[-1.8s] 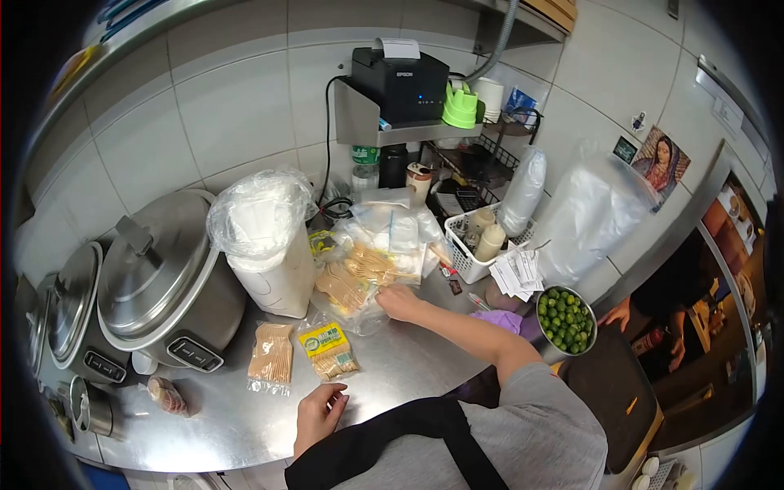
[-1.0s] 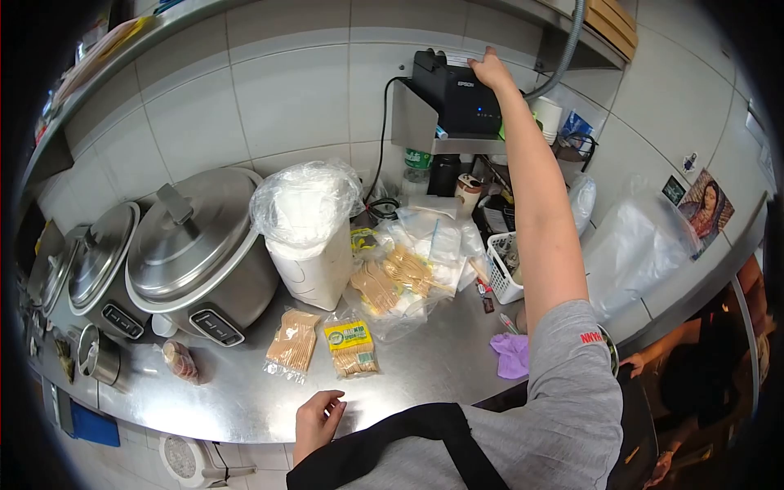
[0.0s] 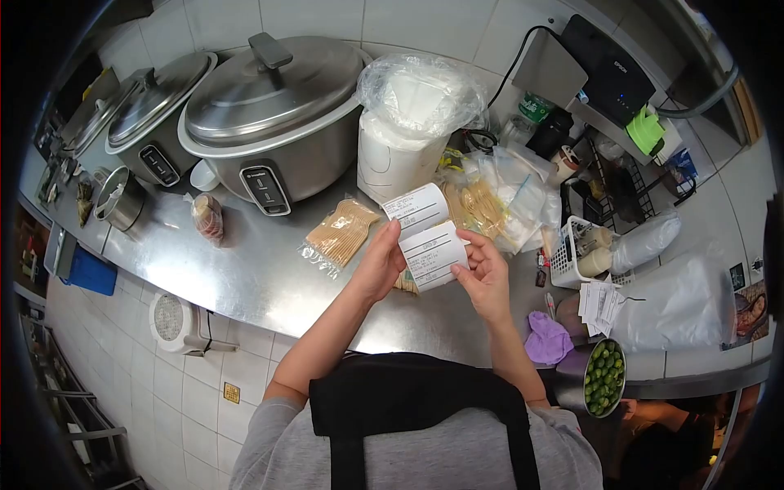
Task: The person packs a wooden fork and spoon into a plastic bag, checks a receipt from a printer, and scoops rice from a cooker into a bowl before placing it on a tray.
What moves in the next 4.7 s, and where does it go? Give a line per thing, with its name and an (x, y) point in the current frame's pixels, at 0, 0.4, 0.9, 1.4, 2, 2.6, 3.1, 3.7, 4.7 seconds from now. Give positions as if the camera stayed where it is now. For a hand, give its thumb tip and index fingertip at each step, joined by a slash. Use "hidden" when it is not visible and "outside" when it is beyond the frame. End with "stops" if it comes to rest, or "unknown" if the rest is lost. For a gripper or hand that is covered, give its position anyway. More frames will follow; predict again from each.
white printed receipt: (434, 256) (478, 247) (449, 295) (624, 306) (612, 301) (599, 310) (599, 310) hidden hidden
small white bowl: (205, 175) (205, 175) (205, 175) (205, 175) (205, 175) (205, 175) (205, 175) (210, 173) (120, 259)
steel rice cooker lid with gray handle: (272, 86) (272, 86) (272, 86) (272, 86) (272, 86) (272, 86) (272, 86) (272, 86) (253, 85)
left hand: (394, 219)/(420, 212) (401, 231)/(414, 229) (438, 310)/(442, 298) (419, 309)/(423, 292) (396, 314)/(396, 293) (367, 337)/(369, 315) (201, 380)/(198, 360) (134, 327)/(139, 314) (103, 256)/(124, 243)
right hand: (453, 266)/(460, 231) (493, 258)/(509, 220) (471, 303)/(490, 274) (647, 305)/(653, 297) (617, 309)/(638, 301) (587, 259)/(605, 250) (194, 315)/(189, 301) (194, 186)/(197, 175) (267, 43)/(273, 21)

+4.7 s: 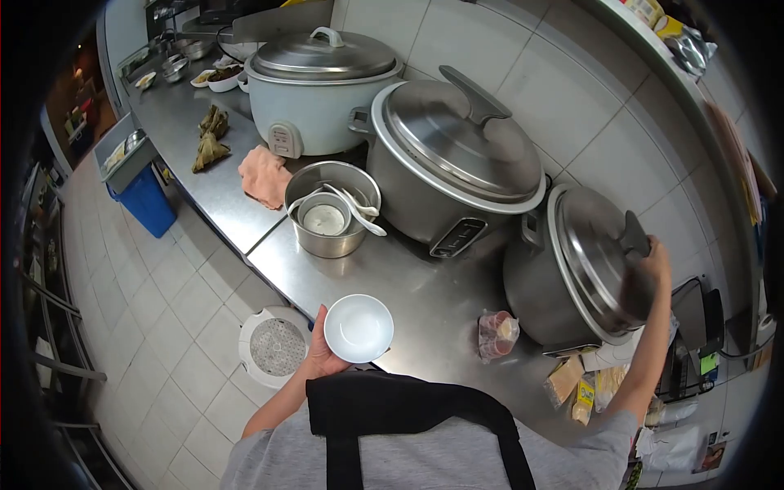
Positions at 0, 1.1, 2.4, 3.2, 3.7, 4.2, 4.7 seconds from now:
small white bowl: (359, 328) (337, 314) (367, 318) stops
steel rice cooker lid with gray handle: (604, 260) (456, 93) (458, 108) (463, 116) (470, 105) (470, 101) (459, 93)
left hand: (315, 304)/(361, 303) (301, 291)/(335, 293) (345, 292)/(368, 299) stops
right hand: (642, 254)/(647, 232) (458, 26)/outside (448, 42)/(448, 11) (453, 49)/(453, 19) (470, 40)/(479, 20) (478, 61)/(500, 72) (433, 50)/(446, 37)

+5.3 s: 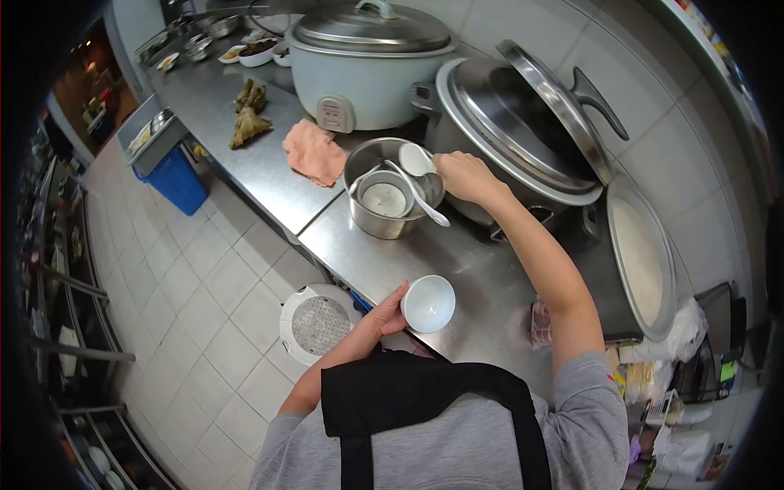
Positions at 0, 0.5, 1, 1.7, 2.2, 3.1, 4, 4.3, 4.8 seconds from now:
small white bowl: (429, 304) (424, 301) (482, 321) (562, 347) (566, 341) (569, 342) (567, 352) stops
white plastic rice paddle: (420, 162) (448, 178) (632, 238) (645, 222) (652, 275) (657, 247) (653, 273) (673, 285) (668, 303)
left hand: (405, 280)/(428, 285) (398, 278)/(422, 285) (453, 307)/(490, 297) (549, 330)/(559, 324) (554, 320)/(562, 321) (558, 321)/(564, 325) (559, 332)/(561, 334) (562, 333)/(565, 336) (560, 336)/(563, 340)
right hand: (450, 179)/(444, 173) (468, 216)/(467, 201) (627, 284)/(629, 267) (658, 225)/(656, 221) (649, 280)/(651, 273) (665, 257)/(663, 248) (660, 282)/(656, 273) (682, 292)/(680, 285) (671, 307)/(671, 301)

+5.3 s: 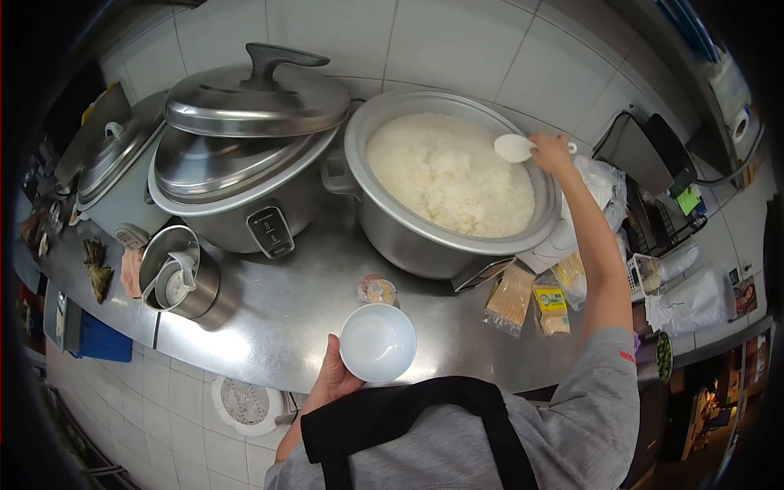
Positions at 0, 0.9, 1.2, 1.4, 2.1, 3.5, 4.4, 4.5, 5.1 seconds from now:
small white bowl: (382, 341) (373, 338) (394, 342) (386, 344) (370, 229) hidden (449, 140) (446, 139) (431, 138)
white plastic rice paddle: (519, 148) (497, 146) (492, 154) (477, 185) (505, 176) (459, 179) (461, 124) (464, 127) (496, 215)
right hand: (533, 150)/(532, 141) (509, 147)/(504, 140) (507, 164)/(501, 157) (517, 210)/(503, 195) (536, 182)/(525, 169) (484, 184)/(472, 170) (499, 163)/(486, 139) (504, 167)/(490, 141) (512, 215)/(493, 203)

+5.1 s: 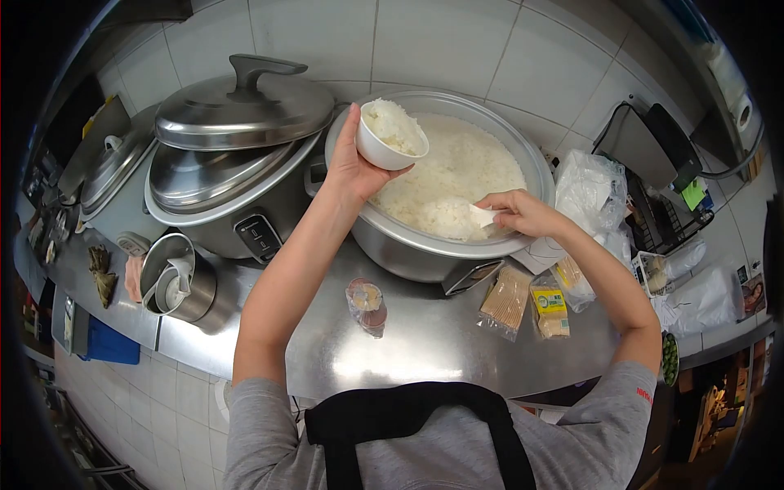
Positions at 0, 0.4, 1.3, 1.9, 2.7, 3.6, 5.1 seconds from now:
small white bowl: (406, 140) (395, 140) (422, 135) (425, 137) (411, 133) (367, 177) (193, 394)
steel rice cooker lid with gray handle: (245, 111) (245, 111) (245, 111) (245, 111) (245, 111) (245, 111) (208, 117)
white plastic rice paddle: (481, 216) (473, 139) (431, 125) (478, 102) (434, 125) (403, 138) (185, 268)
right hand: (498, 216)/(478, 203) (508, 162)/(492, 151) (482, 175)/(462, 145) (508, 151)/(499, 117) (470, 182)/(460, 150) (457, 220)/(450, 179) (185, 104)/(192, 75)

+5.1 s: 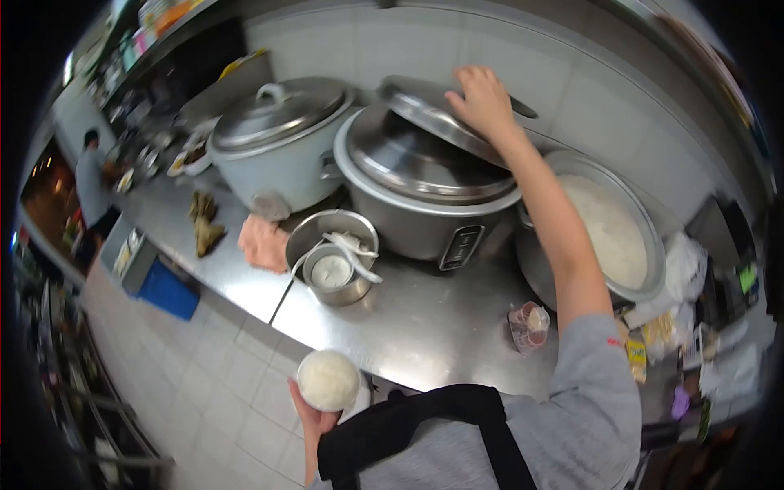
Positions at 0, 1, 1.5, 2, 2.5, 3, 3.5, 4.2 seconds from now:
small white bowl: (328, 381) (399, 344) (468, 388) outside outside outside outside outside
steel rice cooker lid with gray handle: (451, 118) (604, 205) (651, 268) hidden hidden hidden hidden hidden
left hand: (287, 380)/(319, 361) (378, 320)/(416, 324) (479, 361)/(492, 360) (600, 488)/(599, 484) outside outside outside outside
right hand: (449, 96)/(461, 74) (637, 197)/(648, 190) (654, 278)/(673, 260) outside outside unknown

